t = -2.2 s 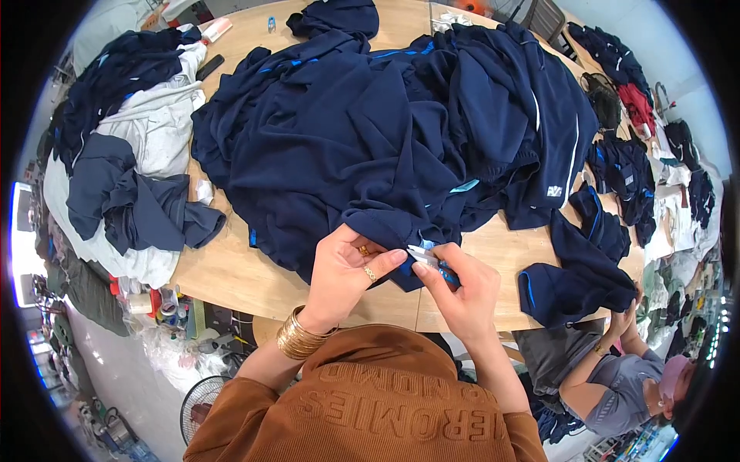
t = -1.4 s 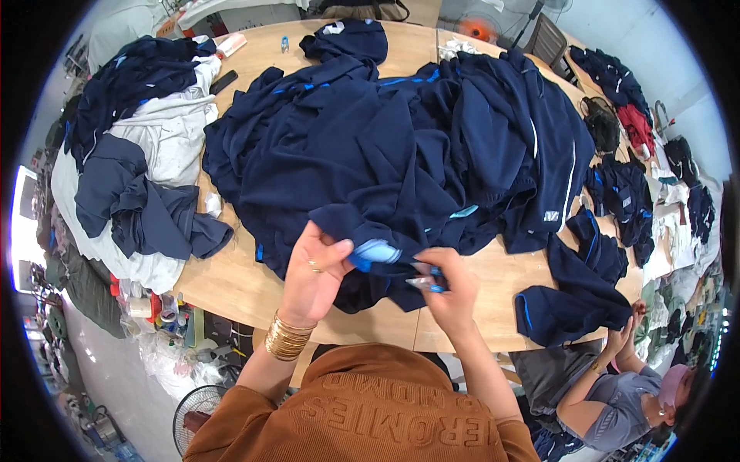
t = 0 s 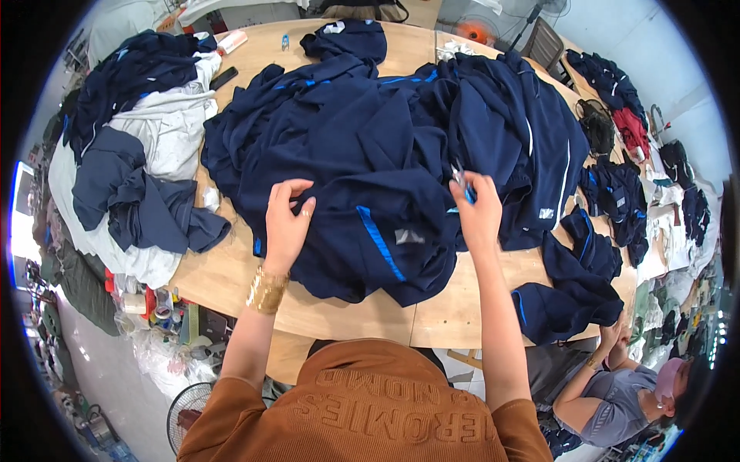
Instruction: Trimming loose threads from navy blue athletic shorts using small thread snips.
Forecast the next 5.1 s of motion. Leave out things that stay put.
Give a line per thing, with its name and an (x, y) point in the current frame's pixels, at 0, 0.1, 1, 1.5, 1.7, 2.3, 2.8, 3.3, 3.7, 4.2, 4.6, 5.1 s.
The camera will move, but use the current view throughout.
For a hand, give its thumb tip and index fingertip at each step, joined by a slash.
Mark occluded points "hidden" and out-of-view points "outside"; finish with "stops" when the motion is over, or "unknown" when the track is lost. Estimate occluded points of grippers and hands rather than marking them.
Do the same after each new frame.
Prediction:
blue-handled thread snips: (464, 184) (473, 208) (511, 233) (559, 266) (590, 291) (596, 288) (596, 279) (583, 280) (581, 275) (556, 276) (550, 276) (538, 277)
navy shorts with blue trim: (372, 237) (376, 237) (421, 249) (479, 283) (521, 309) (551, 323) (554, 311) (537, 305) (538, 304) (492, 288) (489, 293) (496, 303)
left hand: (312, 201)/(309, 187) (323, 206)/(324, 192) (398, 192)/(397, 203) (448, 233)/(444, 241) (502, 263)/(495, 271) (563, 298)/(556, 289) (563, 286)/(555, 289) (538, 276)/(530, 277) (540, 272)/(545, 264) (599, 349)/(606, 330) (630, 433)/(631, 423) (565, 405)/(582, 386)
right hand: (457, 185)/(467, 176) (457, 203)/(468, 194) (494, 225)/(495, 227) (544, 263)/(541, 260) (579, 288)/(573, 284) (588, 283)/(584, 284) (587, 278)/(581, 277) (572, 277)/(568, 277) (569, 274)/(565, 275) (543, 276)/(542, 276) (536, 277)/(535, 277) (529, 277)/(524, 277)

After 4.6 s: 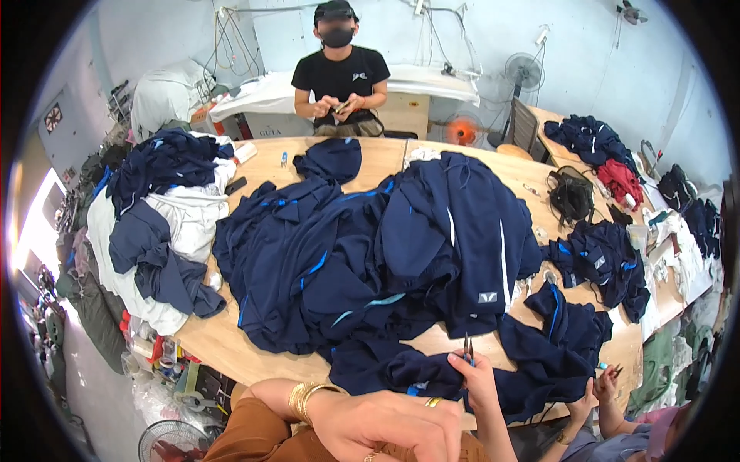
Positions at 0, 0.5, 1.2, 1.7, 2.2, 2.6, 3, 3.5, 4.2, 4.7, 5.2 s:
blue-handled thread snips: (468, 355) (457, 357) (486, 357) (452, 371) (446, 368) (443, 370) (441, 371) (432, 376) (411, 365) (408, 369) (420, 386)
navy shorts with blue trim: (399, 370) (407, 379) (420, 383) (404, 381) (398, 387) (402, 390) (403, 394) (397, 395) (404, 393) (393, 395) (373, 395)
left hand: outside outside/(436, 449) (422, 356)/(428, 351) (420, 352)/(426, 332) (417, 362)/(422, 355) (418, 370)/(420, 363) (419, 372)/(419, 364) (414, 373)/(413, 370) (401, 368)/(401, 367) (393, 375)/(393, 372) (396, 390)/(395, 387)
right hand: (450, 357)/(451, 356) (444, 357)/(441, 357) (468, 355)/(468, 355) (433, 367)/(440, 349) (431, 371)/(436, 361) (435, 371)/(440, 360) (434, 374)/(438, 364) (428, 377)/(430, 368) (408, 377)/(415, 368) (402, 382)/(409, 377) (409, 393)/(415, 390)

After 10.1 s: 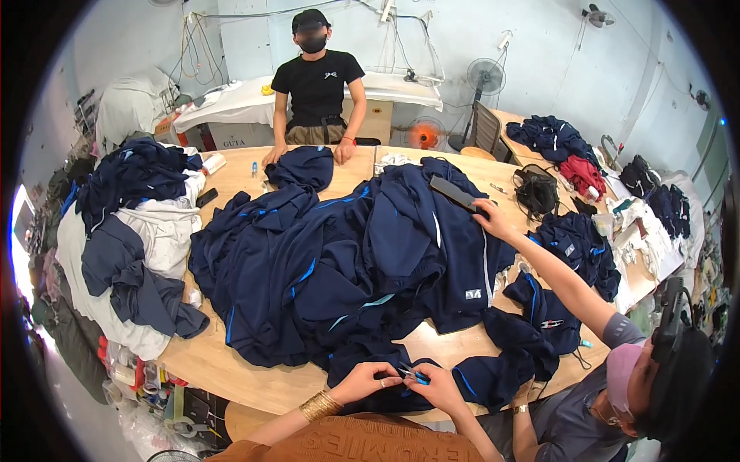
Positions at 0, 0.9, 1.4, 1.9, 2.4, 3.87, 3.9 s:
blue-handled thread snips: (416, 377) (415, 375) (418, 372) (449, 367) (440, 379) stops
navy shorts with blue trim: (379, 395) (378, 394) (380, 393) (396, 391) (407, 393) stops
left hand: (399, 381)/(398, 378) (399, 382)/(397, 377) (400, 376)/(401, 374) (414, 370)/(413, 364) (420, 380)/(421, 372) (415, 384)/(415, 376) (415, 383)/(415, 375)
right hand: (406, 380)/(411, 376) (407, 380)/(411, 374) (409, 376)/(415, 369) (427, 368)/(434, 358) (434, 386)/(446, 375) stops

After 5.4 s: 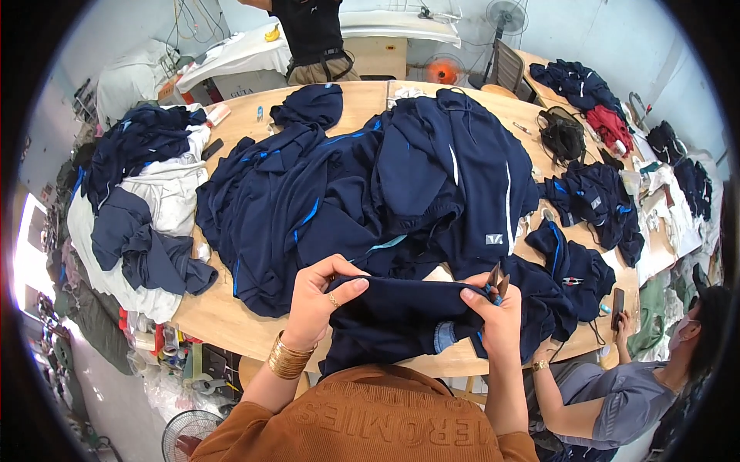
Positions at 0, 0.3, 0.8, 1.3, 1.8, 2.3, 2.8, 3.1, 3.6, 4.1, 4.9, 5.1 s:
blue-handled thread snips: (497, 290) (501, 291) (504, 293) (501, 296) (497, 299) (481, 317) (444, 324) (432, 325) (432, 328) (422, 330) (418, 318) (421, 321)
navy shorts with blue trim: (399, 321) (399, 323) (399, 322) (396, 329) (400, 334) (404, 333) (396, 342) (389, 344) (390, 347) (402, 343) (409, 348) (405, 352)
left hand: (365, 285)/(362, 279) (368, 289)/(365, 278) (370, 293)/(369, 280) (388, 303)/(398, 294) (405, 307)/(403, 302) (407, 313)/(405, 307) (409, 324)/(411, 315) (407, 330)/(409, 320) (407, 336)/(411, 323) (404, 336)/(408, 326) (380, 312)/(376, 305) (380, 324)/(375, 310)
right hand: (461, 293)/(463, 289) (464, 296)/(467, 287) (470, 301)/(475, 289) (466, 306)/(472, 294) (464, 309)/(469, 296) (457, 320)/(459, 308) (431, 336)/(444, 312) (423, 335)/(438, 319) (425, 337)/(438, 324) (421, 339)/(433, 329) (406, 322)/(411, 316) (407, 324)/(413, 318)

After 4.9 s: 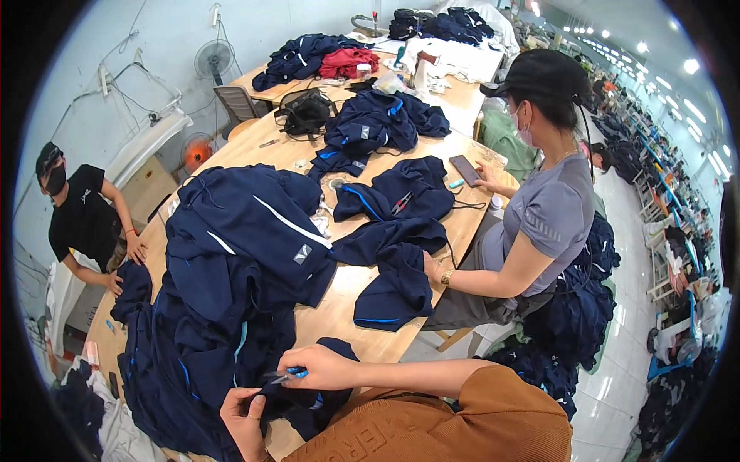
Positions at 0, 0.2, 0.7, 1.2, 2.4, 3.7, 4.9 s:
blue-handled thread snips: (290, 374) (292, 375) (285, 383) (284, 353) (320, 362) (326, 375) (328, 383)
navy shorts with blue trim: (306, 398) (308, 402) (306, 396) (301, 381) stops
left hand: (263, 397)/(256, 395) (270, 405)/(260, 399) (264, 398)/(263, 389) (258, 375)/(257, 376) outside outside outside
right hand: (285, 386)/(287, 377) (285, 387)/(287, 378) (293, 384)/(288, 377) (295, 360)/(291, 352) (321, 365)/(317, 358) (326, 376)/(321, 370) (338, 383)/(335, 378)

